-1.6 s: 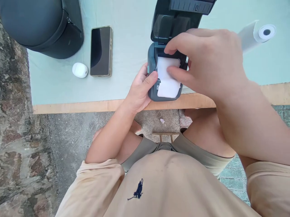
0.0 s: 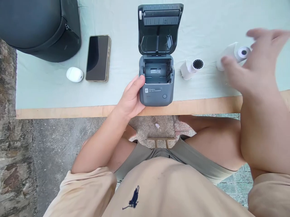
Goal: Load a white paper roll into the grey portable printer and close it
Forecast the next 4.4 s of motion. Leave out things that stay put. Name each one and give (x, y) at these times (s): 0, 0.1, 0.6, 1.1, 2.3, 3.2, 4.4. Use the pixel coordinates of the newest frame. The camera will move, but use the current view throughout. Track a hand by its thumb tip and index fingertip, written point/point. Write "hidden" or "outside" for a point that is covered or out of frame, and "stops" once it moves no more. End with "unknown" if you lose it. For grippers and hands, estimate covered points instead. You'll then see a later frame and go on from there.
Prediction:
white paper roll with narrow core: (233, 56) (233, 56) (248, 54) hidden (161, 72) (155, 84) (160, 96)
left hand: (147, 75)/(157, 75) (147, 75)/(157, 74) (147, 74)/(157, 75) (153, 75)/(156, 74) (154, 77)/(156, 74) (162, 91)/(150, 69) (159, 98)/(141, 60)
right hand: (218, 68)/(245, 33) (217, 72)/(238, 38) (244, 47)/(242, 45) (176, 76)/(184, 33) (171, 74)/(166, 75) (169, 81)/(165, 61) (167, 81)/(164, 75)

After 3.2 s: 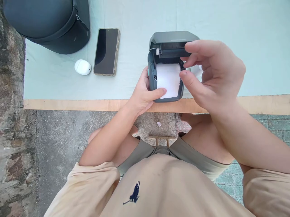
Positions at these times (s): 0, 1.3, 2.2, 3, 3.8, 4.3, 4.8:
grey portable printer: (167, 69) (168, 73) (167, 76) (168, 78) (171, 75) (174, 75) (170, 74)
white paper roll with narrow core: (168, 77) (169, 91) (166, 99) (168, 99) (172, 81) (177, 84) (255, 40)
left hand: (173, 86)/(159, 64) (168, 93)/(149, 55) (155, 72)/(161, 62) (140, 63)/(166, 67) (155, 70)/(166, 72) (161, 73)/(166, 71) (156, 69)/(165, 72)
right hand: (181, 76)/(179, 54) (177, 77)/(175, 70) (175, 85)/(179, 45) (181, 83)/(178, 44) (182, 61)/(187, 61) (176, 88)/(171, 73) (251, 35)/(255, 29)

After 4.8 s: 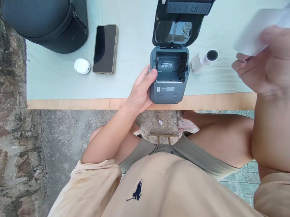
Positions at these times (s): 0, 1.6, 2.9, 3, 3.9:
white paper roll with wide black core: (204, 61) hidden (166, 73) (166, 73) (168, 94)
white paper roll with narrow core: (261, 30) hidden (242, 44) stops
left hand: (155, 65)/(164, 68) (157, 64)/(163, 67) (163, 74)/(157, 66) (163, 74)/(157, 66) (158, 74)/(160, 65)

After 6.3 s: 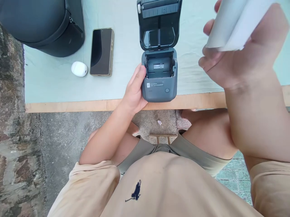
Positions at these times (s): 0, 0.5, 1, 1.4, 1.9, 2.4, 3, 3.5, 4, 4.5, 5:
grey portable printer: (159, 70) (161, 70) (161, 70) (162, 69) (162, 70) (164, 72) (164, 72) (162, 72) (159, 70) (166, 73) (165, 73)
white paper roll with wide black core: (236, 23) (193, 60) (189, 64) stops
white paper roll with narrow core: (228, 44) (228, 44) (228, 44) (230, 40) (231, 45) (206, 51) (164, 63) (155, 71) (155, 76) (165, 83) (164, 91)
left hand: (143, 61)/(157, 64) (145, 60)/(159, 64) (146, 61)/(157, 62) (146, 59)/(157, 60) (146, 58)/(161, 61) (152, 63)/(155, 59) (154, 67)/(154, 59) (149, 64)/(153, 59) (159, 74)/(152, 61) (165, 88)/(152, 56) (166, 90)/(149, 55)
right hand: (220, 25)/(206, 28) (181, 73)/(186, 59) (220, 51)/(244, 17) (215, 58)/(242, 18) (224, 53)/(225, 38) unknown

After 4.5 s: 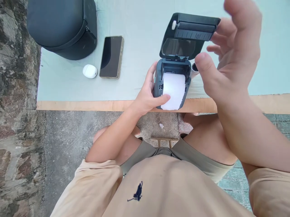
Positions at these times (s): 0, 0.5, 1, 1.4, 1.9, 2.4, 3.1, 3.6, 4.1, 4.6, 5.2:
grey portable printer: (173, 78) (172, 78) (169, 79) (168, 82) (170, 83) (169, 83) (167, 82) (169, 76) stops
white paper roll with narrow core: (174, 87) (172, 94) (169, 98) (165, 103) (167, 103) (168, 102) (163, 101) (168, 83) (172, 82) (262, 21) (221, 56)
left hand: (172, 92)/(159, 62) (173, 94)/(157, 61) (162, 84)/(159, 62) (156, 76)/(163, 66) (161, 80)/(164, 69) (150, 70)/(165, 69) (148, 69)/(162, 70) (156, 70)/(166, 69) (161, 69)/(166, 68) stops
right hand: (196, 57)/(203, 10) (183, 80)/(180, 79) (181, 86)/(174, 87) (178, 92)/(180, 54) (174, 95)/(175, 65) (183, 85)/(173, 61) (173, 97)/(172, 58) (191, 44)/(193, 52) (170, 81)/(173, 72) (240, 38)/(236, 36) (223, 62)/(258, 18)

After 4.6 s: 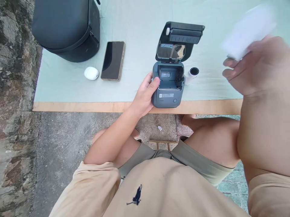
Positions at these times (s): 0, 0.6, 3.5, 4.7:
white paper roll with wide black core: (192, 75) (192, 75) (192, 75) (202, 69)
white paper roll with narrow core: (248, 33) (214, 63) stops
right hand: (230, 47)/(227, 45) (216, 67)/(245, 31) (223, 57)/(220, 47) (196, 79)/(202, 57)

